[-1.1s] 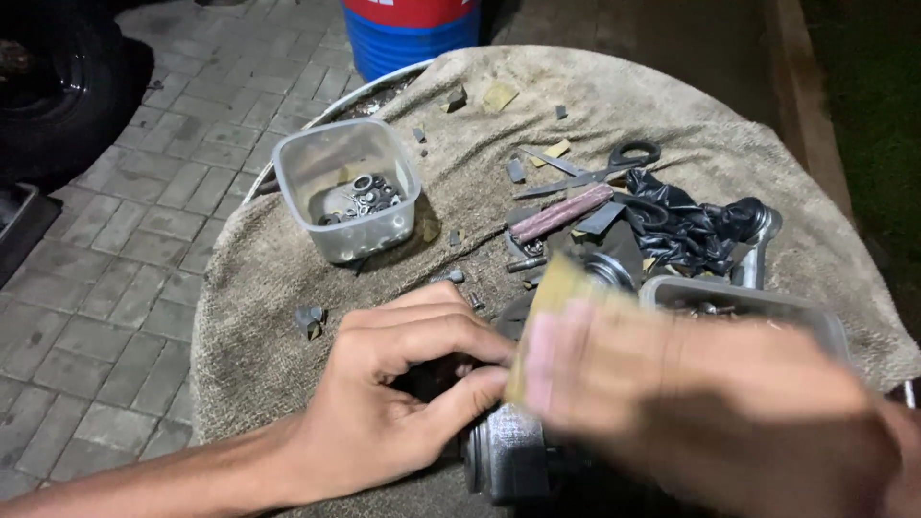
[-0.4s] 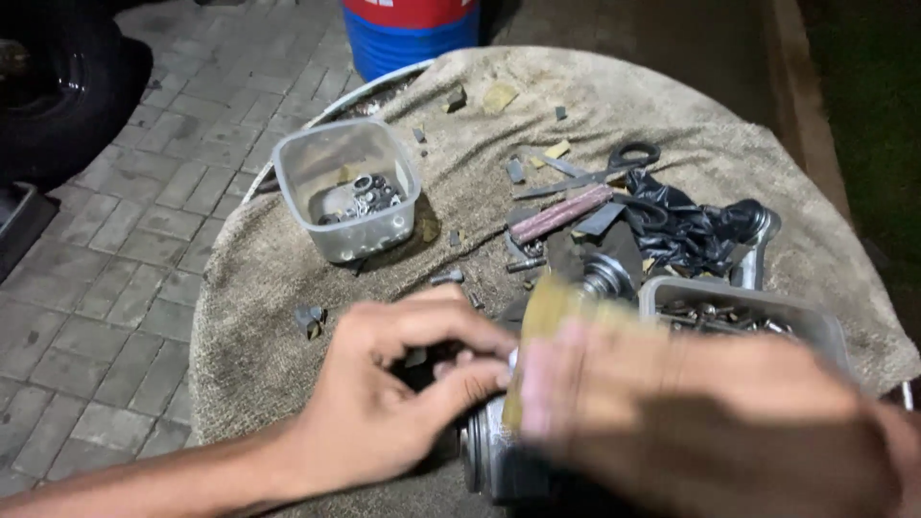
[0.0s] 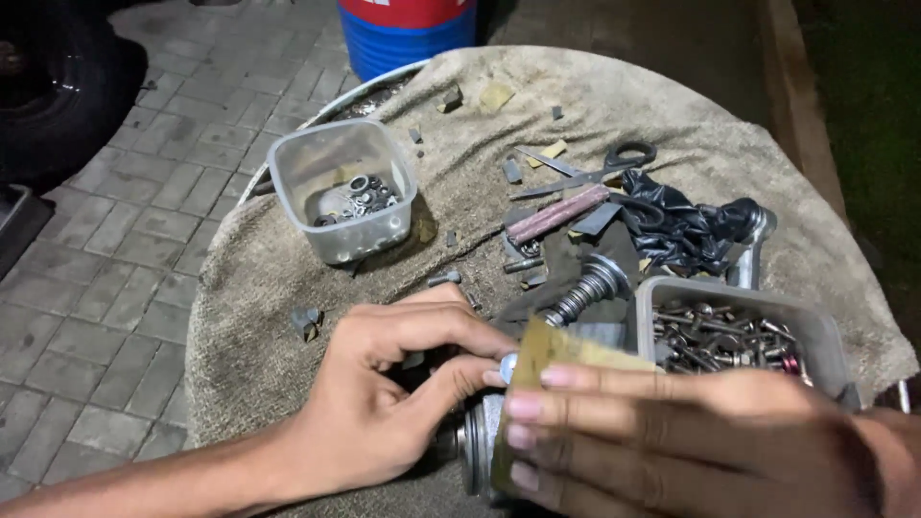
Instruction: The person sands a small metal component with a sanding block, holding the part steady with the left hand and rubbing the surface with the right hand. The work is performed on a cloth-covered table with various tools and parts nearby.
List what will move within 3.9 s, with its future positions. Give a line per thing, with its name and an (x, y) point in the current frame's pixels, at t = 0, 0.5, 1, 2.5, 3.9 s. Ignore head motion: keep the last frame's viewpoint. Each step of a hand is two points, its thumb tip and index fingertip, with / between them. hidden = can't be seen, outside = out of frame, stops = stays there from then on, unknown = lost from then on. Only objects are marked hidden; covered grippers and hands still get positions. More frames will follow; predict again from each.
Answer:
yellow sandpaper block: (554, 377) (549, 374) (558, 321) (574, 312) (583, 303)
small round metal component: (508, 368) hidden hidden (498, 353) (431, 360)
left hand: (501, 357)/(516, 354) (518, 384)/(520, 375) (520, 378)/(517, 363) (493, 346)/(495, 336) (420, 363)/(434, 352)
right hand: (607, 363)/(549, 334) (612, 423)/(557, 352) (608, 449)/(534, 407) (589, 320)/(561, 297) (588, 316)/(551, 287)

